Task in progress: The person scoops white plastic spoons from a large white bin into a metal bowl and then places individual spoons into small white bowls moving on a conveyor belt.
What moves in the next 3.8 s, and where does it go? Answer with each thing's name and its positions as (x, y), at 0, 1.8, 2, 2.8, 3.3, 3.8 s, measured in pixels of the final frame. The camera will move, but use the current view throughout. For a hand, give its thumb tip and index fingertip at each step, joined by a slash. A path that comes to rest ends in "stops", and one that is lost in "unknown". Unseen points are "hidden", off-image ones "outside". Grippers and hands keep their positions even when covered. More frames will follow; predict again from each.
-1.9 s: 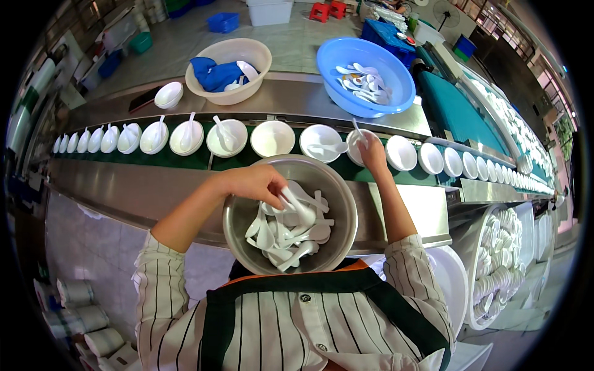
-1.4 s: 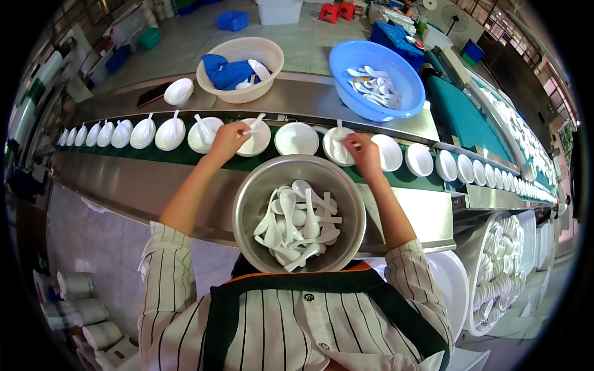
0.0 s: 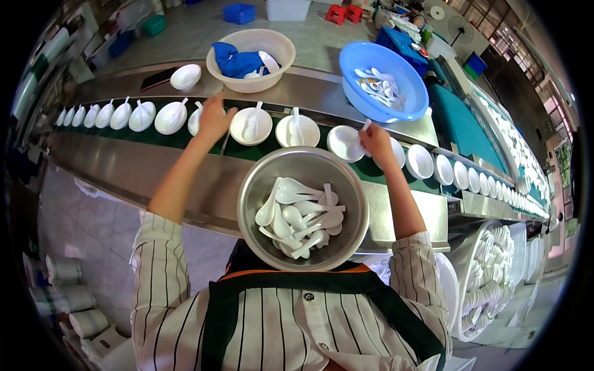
white plastic spoon: hidden (320, 132) (332, 131) (335, 115) (328, 109) (354, 132)
left hand: (233, 110)/(225, 100) (326, 125)/(329, 140) (335, 125)/(332, 148) (316, 110)/(320, 117) (333, 100)/(318, 92) (317, 233)/(312, 210)
right hand: (359, 130)/(363, 133) (341, 122)/(326, 126) (343, 113)/(329, 115) (329, 121)/(332, 113) (325, 121)/(328, 115) (355, 133)/(358, 129)

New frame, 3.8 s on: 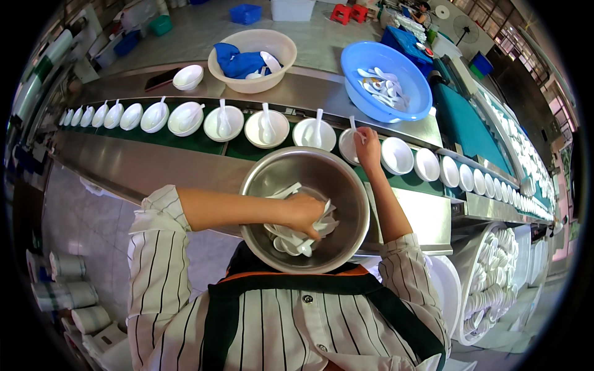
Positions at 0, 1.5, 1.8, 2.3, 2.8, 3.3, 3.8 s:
white plastic spoon: hidden (317, 178) (325, 90) (313, 96) (332, 105) (304, 198) (310, 202)
left hand: (315, 240)/(310, 215) (309, 194)/(304, 186) (332, 105)/(324, 109) (312, 110)/(307, 112) (333, 120)/(326, 121) (295, 210)/(289, 194) (291, 210)/(300, 200)
right hand: (357, 133)/(361, 130) (308, 246)/(305, 227) (316, 232)/(309, 211) (387, 141)/(392, 143) (403, 137)/(403, 143) (384, 138)/(385, 133) (328, 202)/(321, 196)

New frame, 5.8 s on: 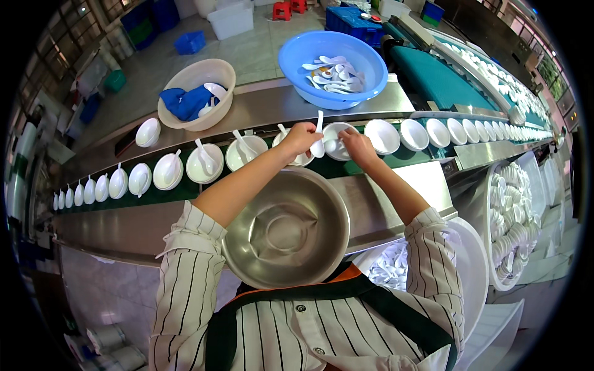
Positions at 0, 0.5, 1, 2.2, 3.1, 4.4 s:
round metal bowl: (285, 227) (285, 227) (285, 227) (349, 252) (341, 290) (258, 226)
white plastic spoon: (318, 136) (292, 136) (256, 143) hidden hidden hidden
white plastic spoon: (334, 144) (318, 135) (279, 118) hidden hidden hidden
left hand: (324, 135)/(322, 138) (293, 134)/(294, 136) (252, 142)/(252, 140) (355, 260)/(360, 241) (343, 283)/(344, 281) (212, 252)/(218, 243)
right hand: (345, 141)/(342, 136) (323, 137)/(320, 132) (282, 134)/(281, 132) (383, 314)/(384, 319) (361, 295)/(365, 295) (236, 137)/(247, 135)

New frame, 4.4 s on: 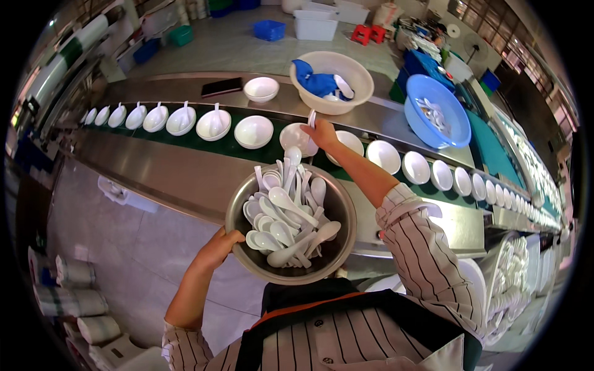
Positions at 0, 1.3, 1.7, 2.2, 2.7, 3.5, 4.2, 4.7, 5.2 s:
round metal bowl: (291, 224) (313, 204) (313, 204) (313, 204) (313, 204) (313, 204) (313, 204) (313, 204) (324, 203)
white plastic spoon: hidden (317, 135) (324, 135) (298, 126) (298, 126) (298, 126) hidden hidden hidden
white plastic spoon: hidden hidden hidden (331, 139) (354, 139) (307, 131) (307, 131) hidden hidden
white plastic spoon: hidden hidden hidden (302, 160) (320, 126) hidden hidden hidden hidden
bunch of white spoons: hidden hidden hidden hidden hidden hidden (328, 163) (373, 131) (393, 145)
left hand: (241, 237)/(248, 229) (201, 119)/(195, 115) (286, 160)/(290, 148) (301, 153)/(301, 145) (304, 128)/(306, 129) (320, 154)/(312, 156) (334, 159)/(329, 159) (335, 119)/(337, 119) (331, 161)/(325, 165)
right hand: (300, 127)/(310, 130) (333, 127)/(330, 129) (331, 152)/(335, 139) (338, 131)/(338, 128) (356, 125)/(360, 120) (365, 136)/(370, 138) (380, 143)/(390, 137) (368, 138)/(374, 135) (390, 148)/(397, 152)

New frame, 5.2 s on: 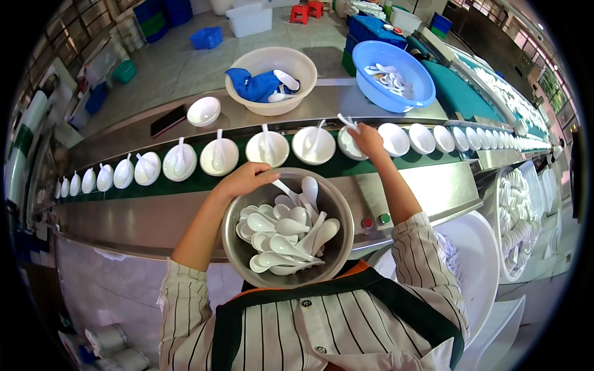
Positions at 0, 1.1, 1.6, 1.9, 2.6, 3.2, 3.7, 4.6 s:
round metal bowl: (288, 229) (357, 218) (399, 205) stops
white plastic spoon: hidden hidden hidden (420, 151) (390, 140) stops
white plastic spoon: hidden hidden hidden (397, 187) (390, 152) (315, 143) stops
left hand: (278, 177)/(274, 182) (332, 177)/(324, 185) (391, 200)/(390, 182) (377, 202)/(373, 195) (374, 156)/(371, 164) (382, 185)/(375, 176) (375, 219)/(372, 210) (380, 150)/(378, 147)
right hand: (347, 130)/(358, 132) (363, 191)/(371, 179) (395, 200)/(391, 188) (427, 149)/(426, 147) (394, 206)/(381, 183) (399, 127)/(397, 123) (416, 119)/(409, 120) (388, 162)/(377, 148)

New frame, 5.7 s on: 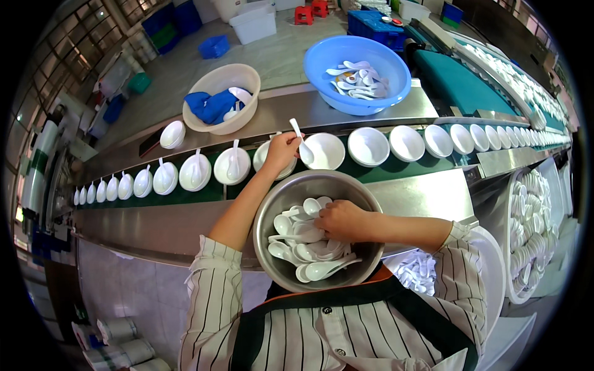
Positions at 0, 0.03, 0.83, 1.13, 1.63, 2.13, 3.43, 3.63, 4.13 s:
white plastic spoon: (301, 141) (304, 143) (265, 157) (265, 157) (265, 157) (265, 157) hidden hidden hidden
white plastic spoon: hidden hidden hidden (342, 218) (321, 153) (327, 151) hidden hidden hidden
bunch of white spoons: hidden hidden hidden hidden hidden hidden (311, 188) (311, 161) (303, 134)
left hand: (300, 142)/(303, 140) (302, 143)/(303, 141) (301, 242)/(305, 225) (296, 224)/(300, 221) (316, 247)/(318, 234) (234, 173)/(231, 171) (296, 207)/(297, 195) (306, 173)/(306, 168) (307, 139)/(306, 146)
right hand: (327, 231)/(327, 227) (327, 230)/(326, 227) (345, 230)/(329, 223) (348, 208)/(340, 204) (303, 135)/(309, 122) (310, 134)/(315, 119) (309, 141)/(300, 139) (324, 128)/(307, 140) (356, 128)/(357, 118)

